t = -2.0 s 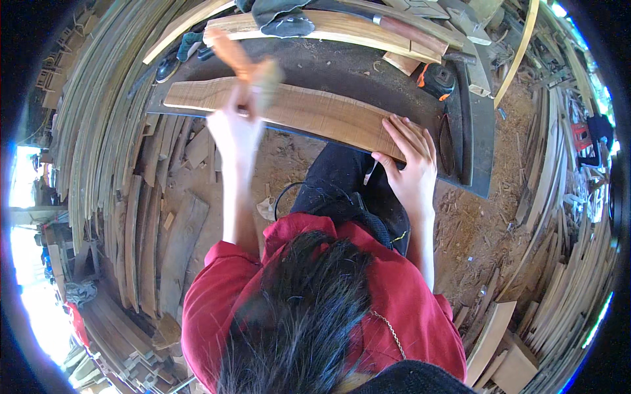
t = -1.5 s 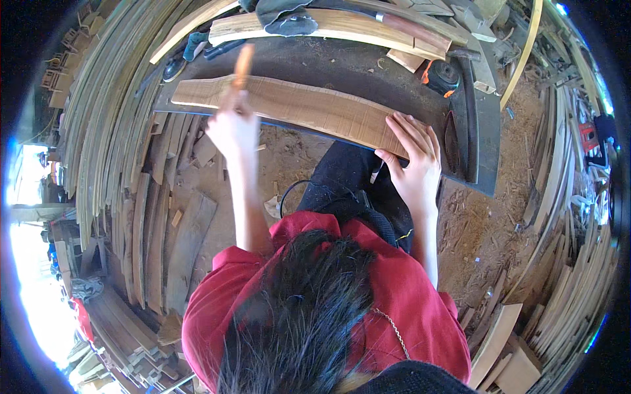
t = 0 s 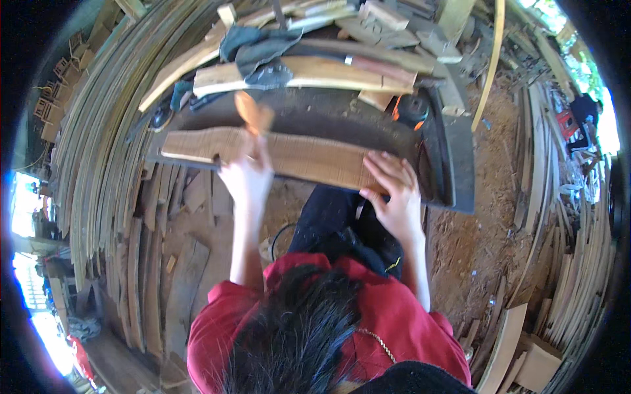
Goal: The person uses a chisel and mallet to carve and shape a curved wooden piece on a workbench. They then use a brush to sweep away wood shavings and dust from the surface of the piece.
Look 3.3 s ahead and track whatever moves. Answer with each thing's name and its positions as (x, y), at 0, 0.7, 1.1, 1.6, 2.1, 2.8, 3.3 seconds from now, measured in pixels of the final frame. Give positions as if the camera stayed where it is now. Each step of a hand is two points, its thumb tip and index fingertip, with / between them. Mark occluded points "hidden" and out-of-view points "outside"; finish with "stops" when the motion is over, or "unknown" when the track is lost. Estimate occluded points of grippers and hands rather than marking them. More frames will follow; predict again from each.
paintbrush with orange wooden handle: (254, 120) (249, 124) (174, 127) (266, 127) (243, 117) (220, 133) (179, 141)
left hand: (258, 141)/(249, 140) (250, 140)/(247, 132) (184, 140)/(182, 137) (266, 148)/(262, 145) (241, 142)/(233, 130) (220, 146)/(214, 140) (181, 143)/(175, 145)

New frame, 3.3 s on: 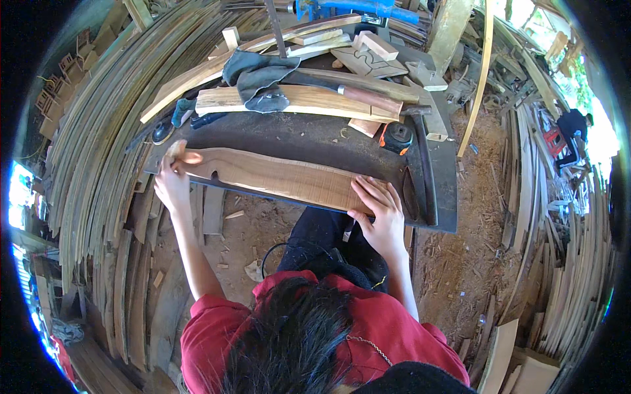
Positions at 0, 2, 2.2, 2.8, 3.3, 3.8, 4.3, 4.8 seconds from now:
paintbrush with orange wooden handle: (180, 157) (269, 152) (173, 149) (217, 148) (287, 162) (189, 144) (177, 153) (277, 160)
curved wooden plank with a notch: (278, 178) (280, 178) (270, 177) (273, 177) (267, 169) (270, 177) stops
left hand: (182, 159)/(177, 161) (270, 172)/(262, 174) (188, 157)/(180, 152) (230, 163)/(220, 165) (278, 170)/(271, 172) (199, 158)/(194, 161) (189, 157)/(186, 163) (276, 173)/(268, 176)

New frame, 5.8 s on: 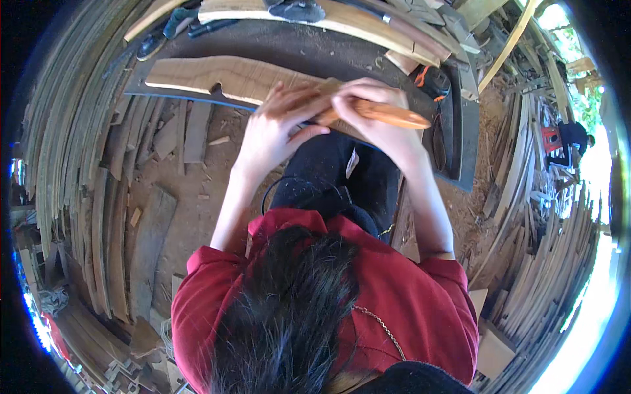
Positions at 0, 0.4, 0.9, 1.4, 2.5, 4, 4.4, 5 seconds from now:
paintbrush with orange wooden handle: (363, 108) (421, 108) (405, 108) (313, 68) (417, 110) (363, 85) (404, 88) (458, 117)
curved wooden plank with a notch: (274, 84) (291, 94) (284, 92) (285, 88) (287, 95) (287, 92) (295, 96) (296, 97)
left hand: (321, 123)/(317, 97) (269, 98)/(269, 89) (255, 89)/(264, 85) (253, 89)/(264, 84) (251, 90)/(261, 85) (249, 88)/(261, 84) stops
right hand: (340, 101)/(345, 99) (389, 98)/(390, 100) (388, 101)/(386, 104) (310, 61)/(314, 69) (394, 106)/(397, 107) (338, 87)/(342, 88) (380, 84)/(387, 92) (435, 109)/(432, 112)

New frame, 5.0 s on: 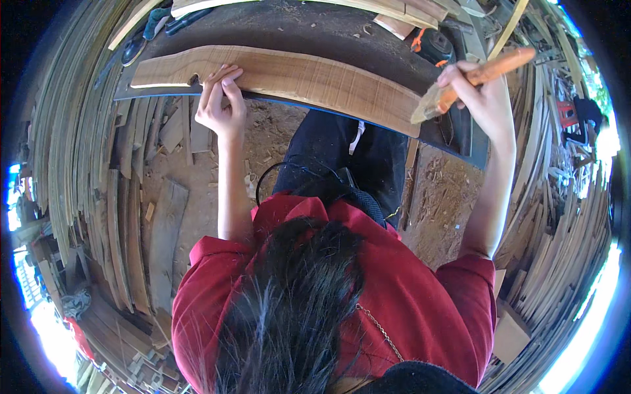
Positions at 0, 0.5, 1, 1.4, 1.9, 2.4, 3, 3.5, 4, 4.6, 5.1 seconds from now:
paintbrush with orange wooden handle: (463, 83) (352, 72) (312, 34) (431, 96) (385, 108) (354, 103) (397, 117) (336, 112) (287, 108) (285, 100) (301, 107)
left hand: (225, 75)/(238, 69) (224, 70)/(237, 64) (222, 71)/(235, 65) (228, 69)/(238, 63) (231, 75)/(240, 66) (239, 82)/(248, 74) (241, 79)/(249, 71) (239, 85)/(247, 74) stops
right hand: (436, 73)/(434, 78) (329, 82)/(338, 77) (282, 65)/(332, 68) (394, 93)/(416, 109) (368, 102)/(377, 92) (345, 94)/(352, 86) (382, 104)/(389, 102) (326, 105)/(333, 96) (279, 101)/(283, 86) (285, 97)/(289, 81) (298, 98)/(308, 86)

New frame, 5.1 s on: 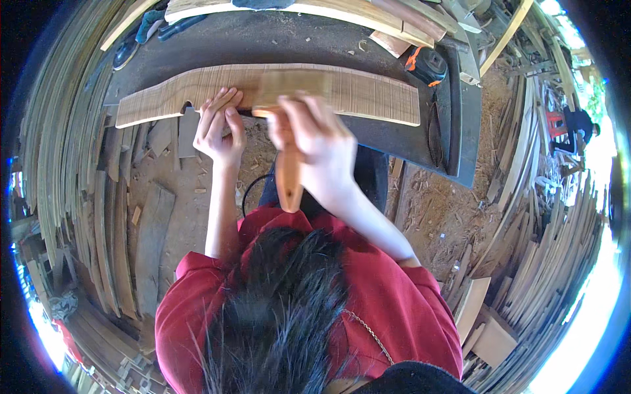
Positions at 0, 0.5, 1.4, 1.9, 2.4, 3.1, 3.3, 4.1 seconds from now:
paintbrush with orange wooden handle: (290, 128) (390, 116) (270, 129) (289, 119) (459, 110) (449, 101) (417, 72) (405, 85)
left hand: (226, 104)/(235, 93) (224, 106)/(235, 95) (214, 108)/(219, 81) (223, 104)/(235, 85) (223, 108)/(238, 88) (223, 108)/(235, 89) (225, 108)/(236, 88) (370, 123)/(367, 76)
right hand: (287, 119)/(298, 107) (373, 109)/(382, 105) (263, 120)/(276, 121) (282, 107)/(298, 110) (448, 86)/(444, 109) (439, 77)/(436, 98) (401, 51)/(400, 79) (377, 83)/(383, 65)

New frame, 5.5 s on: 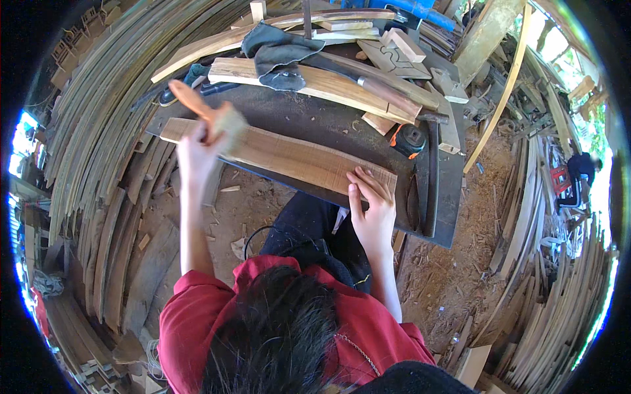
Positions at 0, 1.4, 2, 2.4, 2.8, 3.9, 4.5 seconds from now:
paintbrush with orange wooden handle: (211, 116) (333, 165) (297, 133) (200, 113) (308, 140) (179, 112) (140, 147)
left hand: (227, 132)/(216, 129) (325, 176)/(312, 169) (293, 149)/(285, 140) (218, 126)/(207, 122) (307, 152)/(298, 145) (201, 121)/(186, 122) (151, 141)/(142, 139)
right hand: (355, 186)/(354, 175) (354, 187)/(354, 176) (355, 186)/(354, 175) (354, 187)/(352, 176) (355, 186)/(353, 175) (355, 186)/(353, 175) (341, 198)/(353, 176)

